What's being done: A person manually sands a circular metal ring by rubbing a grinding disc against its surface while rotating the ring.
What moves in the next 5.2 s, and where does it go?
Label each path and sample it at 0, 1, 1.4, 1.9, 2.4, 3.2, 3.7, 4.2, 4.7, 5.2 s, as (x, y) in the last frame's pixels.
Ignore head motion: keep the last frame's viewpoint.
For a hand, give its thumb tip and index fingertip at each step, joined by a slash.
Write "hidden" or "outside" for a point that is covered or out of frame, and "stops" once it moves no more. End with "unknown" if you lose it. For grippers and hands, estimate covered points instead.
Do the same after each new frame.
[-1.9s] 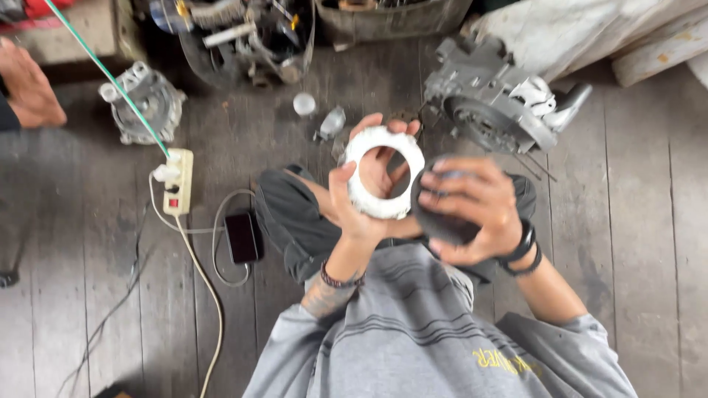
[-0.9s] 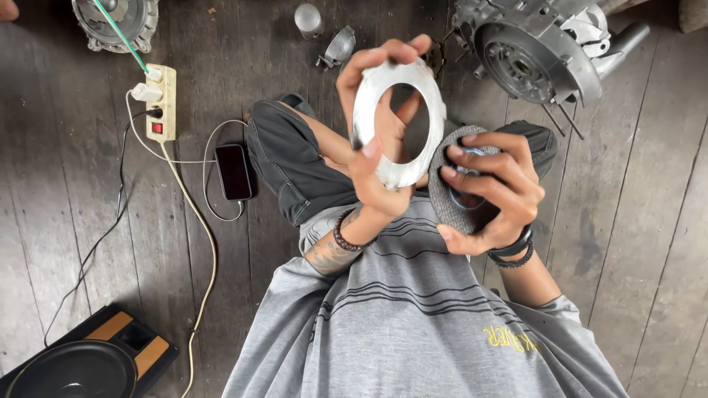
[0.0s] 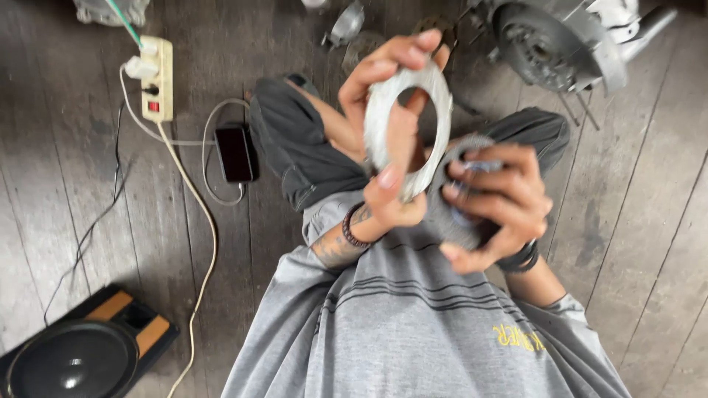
flat metal ring with tabs: (408, 128) (439, 116) (447, 126) (444, 127) (429, 124) (473, 146) (490, 136) (503, 135) (514, 139) (521, 139)
dark grinding disc with blue label: (470, 193) (469, 192) (486, 176) (479, 161) (478, 173) (519, 192) (528, 187) (540, 186) (553, 186) (559, 188)
left hand: (414, 182)/(407, 165) (447, 158)/(431, 153) (455, 168)/(438, 161) (444, 155)/(419, 87) (410, 145)/(407, 70) (319, 126)/(315, 120) (259, 220)/(245, 181) (258, 202)/(245, 165) (273, 237)/(253, 200) (270, 236)/(249, 194)
right hand: (437, 244)/(444, 192) (439, 243)/(454, 194) (452, 229)/(471, 168) (451, 210)/(467, 154) (447, 219)/(461, 166) (578, 173)/(493, 144) (586, 176)/(516, 135) (592, 173)/(535, 132) (589, 158)/(551, 137) (603, 164)/(557, 137)

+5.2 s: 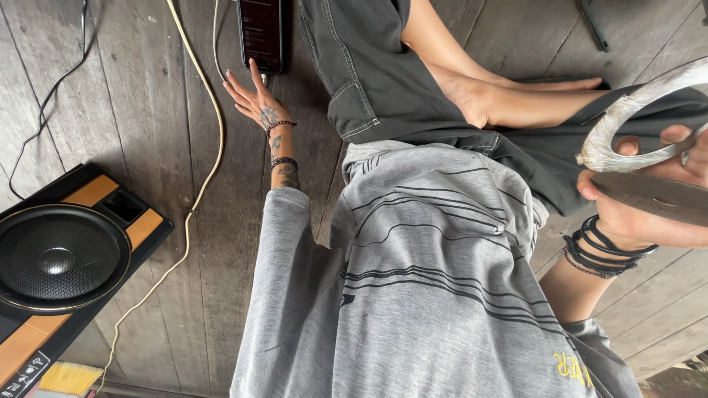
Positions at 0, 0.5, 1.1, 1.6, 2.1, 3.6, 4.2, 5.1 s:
flat metal ring with tabs: (650, 117) (657, 104) (649, 100) (648, 94) (630, 83) (586, 19) outside outside
dark grinding disc with blue label: (657, 199) (663, 188) (655, 175) (652, 171) (643, 164) outside (521, 19) outside
small black wire brush: (594, 25) (594, 25) (594, 25) (594, 25) (594, 25) (594, 25) (594, 25) (573, 36)
left hand: (266, 118)/(249, 57) (256, 83)/(251, 13) (252, 57)/outside (256, 58)/outside outside (539, 35)/outside outside outside
right hand: outside outside outside/(701, 116) outside/(699, 108) outside/(677, 100) (542, 141)/(582, 113) (484, 19)/(500, 15) (556, 69)/(556, 65)

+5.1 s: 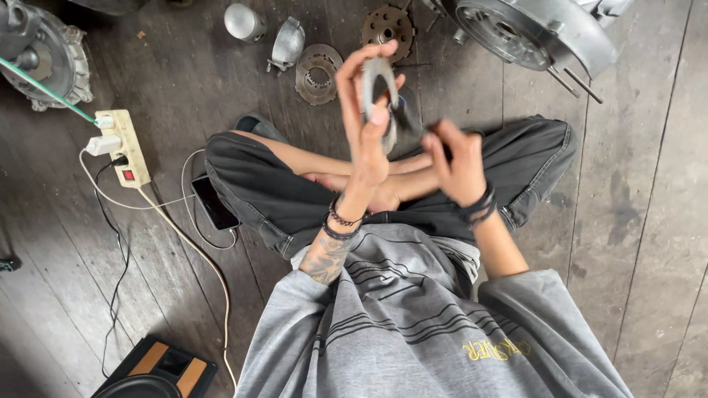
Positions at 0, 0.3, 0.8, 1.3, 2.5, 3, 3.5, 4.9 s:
flat metal ring with tabs: (378, 102) (395, 93) (387, 115) (382, 111) (387, 137) (319, 145) (300, 161) (320, 158)
small black wire brush: (414, 128) (422, 145) (464, 104) (456, 140) (427, 192) (452, 108) (443, 97) (443, 97)
left hand: (388, 110)/(374, 53) (402, 97)/(391, 43) (378, 137)/(373, 62) (377, 143)/(371, 53) (364, 156)/(378, 91) (270, 149)/(289, 93) (255, 161)/(272, 118) (279, 152)/(297, 117)
right hand: (430, 143)/(428, 141) (433, 156)/(430, 148) (466, 118)/(468, 117) (453, 154)/(457, 145) (435, 187)/(441, 188) (447, 113)/(448, 107) (411, 104)/(431, 67) (410, 88)/(408, 91)

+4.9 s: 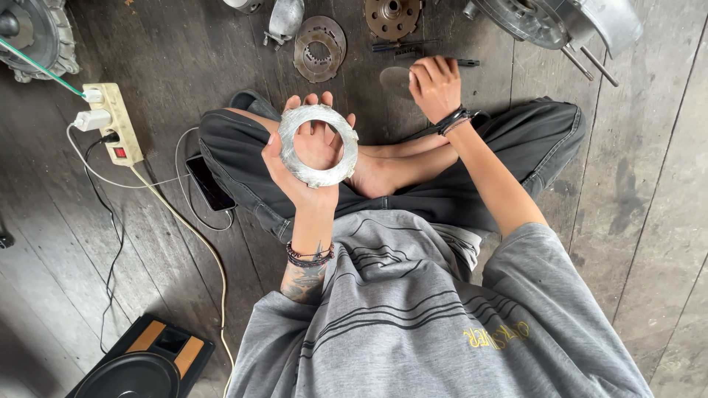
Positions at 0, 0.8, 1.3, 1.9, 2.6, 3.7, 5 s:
flat metal ring with tabs: (319, 145) (316, 139) (324, 150) (379, 160) (388, 197) (397, 188) (446, 197)
dark grinding disc with blue label: (400, 81) (413, 73) (442, 94) (508, 278) (432, 319) (504, 275) outside
left hand: (275, 137)/(294, 100) (266, 137)/(304, 82) (277, 142)/(320, 93) (327, 172)/(385, 68) (345, 224)/(381, 117) (338, 217)/(366, 110) (375, 208)/(457, 85)
right hand: (415, 69)/(413, 73) (431, 76)/(432, 77) (461, 88)/(460, 79) (595, 198)/(541, 137) (426, 286)/(425, 242) (619, 187)/(530, 151) (472, 282)/(508, 227)

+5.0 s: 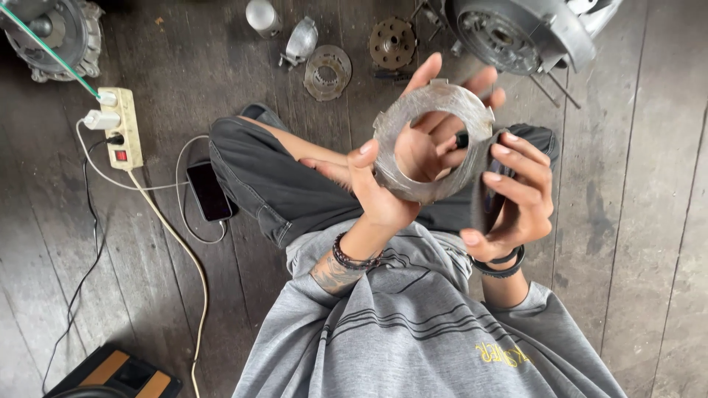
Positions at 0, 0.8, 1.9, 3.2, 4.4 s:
flat metal ring with tabs: (433, 143) (461, 132) (527, 133) (544, 159) (526, 161)
dark grinding disc with blue label: (490, 186) (561, 149) (610, 136) (581, 184) (594, 147)
left hand: (376, 146)/(436, 59) (398, 146)/(513, 39) (503, 222)/(553, 75) (519, 269)/(574, 114) (508, 259)/(555, 110)
right hand: (460, 226)/(485, 178) (490, 199)/(519, 143) (528, 194)/(568, 127) (530, 254)/(538, 197) (535, 224)/(552, 150)

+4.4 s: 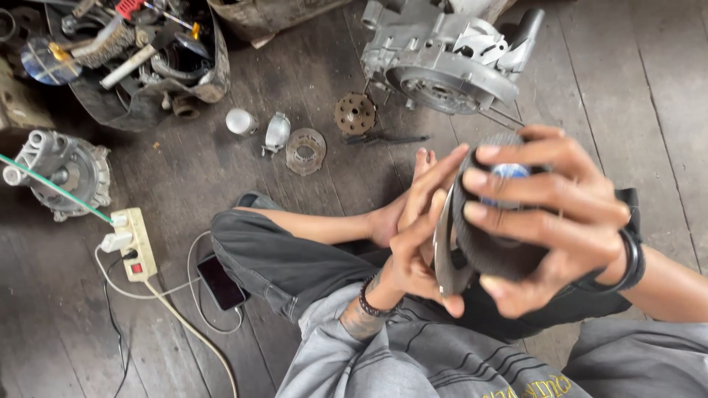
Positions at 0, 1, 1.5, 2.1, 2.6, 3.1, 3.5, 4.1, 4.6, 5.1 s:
flat metal ring with tabs: (448, 234) (437, 221) (437, 234) (434, 212) (435, 216) (441, 231) (443, 243) (434, 247) (423, 263) (434, 266)
dark grinding disc with blue label: (503, 208) (485, 217) (488, 223) (476, 230) (528, 180) (491, 209) (491, 227) (493, 215) (498, 211) (507, 219)
left hand: (462, 315)/(452, 197) (435, 304)/(470, 173) (442, 312)/(467, 181) (422, 298)/(478, 173) (422, 296)/(423, 143) (466, 315)/(450, 174) (461, 330)/(457, 188) (438, 319)/(460, 199) (408, 337)/(449, 212) (431, 339)/(432, 239)
right hand: (481, 278)/(473, 216) (467, 276)/(452, 230) (471, 282)/(455, 233) (457, 285)/(440, 250) (508, 241)/(503, 173) (466, 274)/(460, 215) (479, 292)/(465, 245) (472, 279)/(460, 228) (470, 268)/(459, 227) (475, 274)/(463, 237)

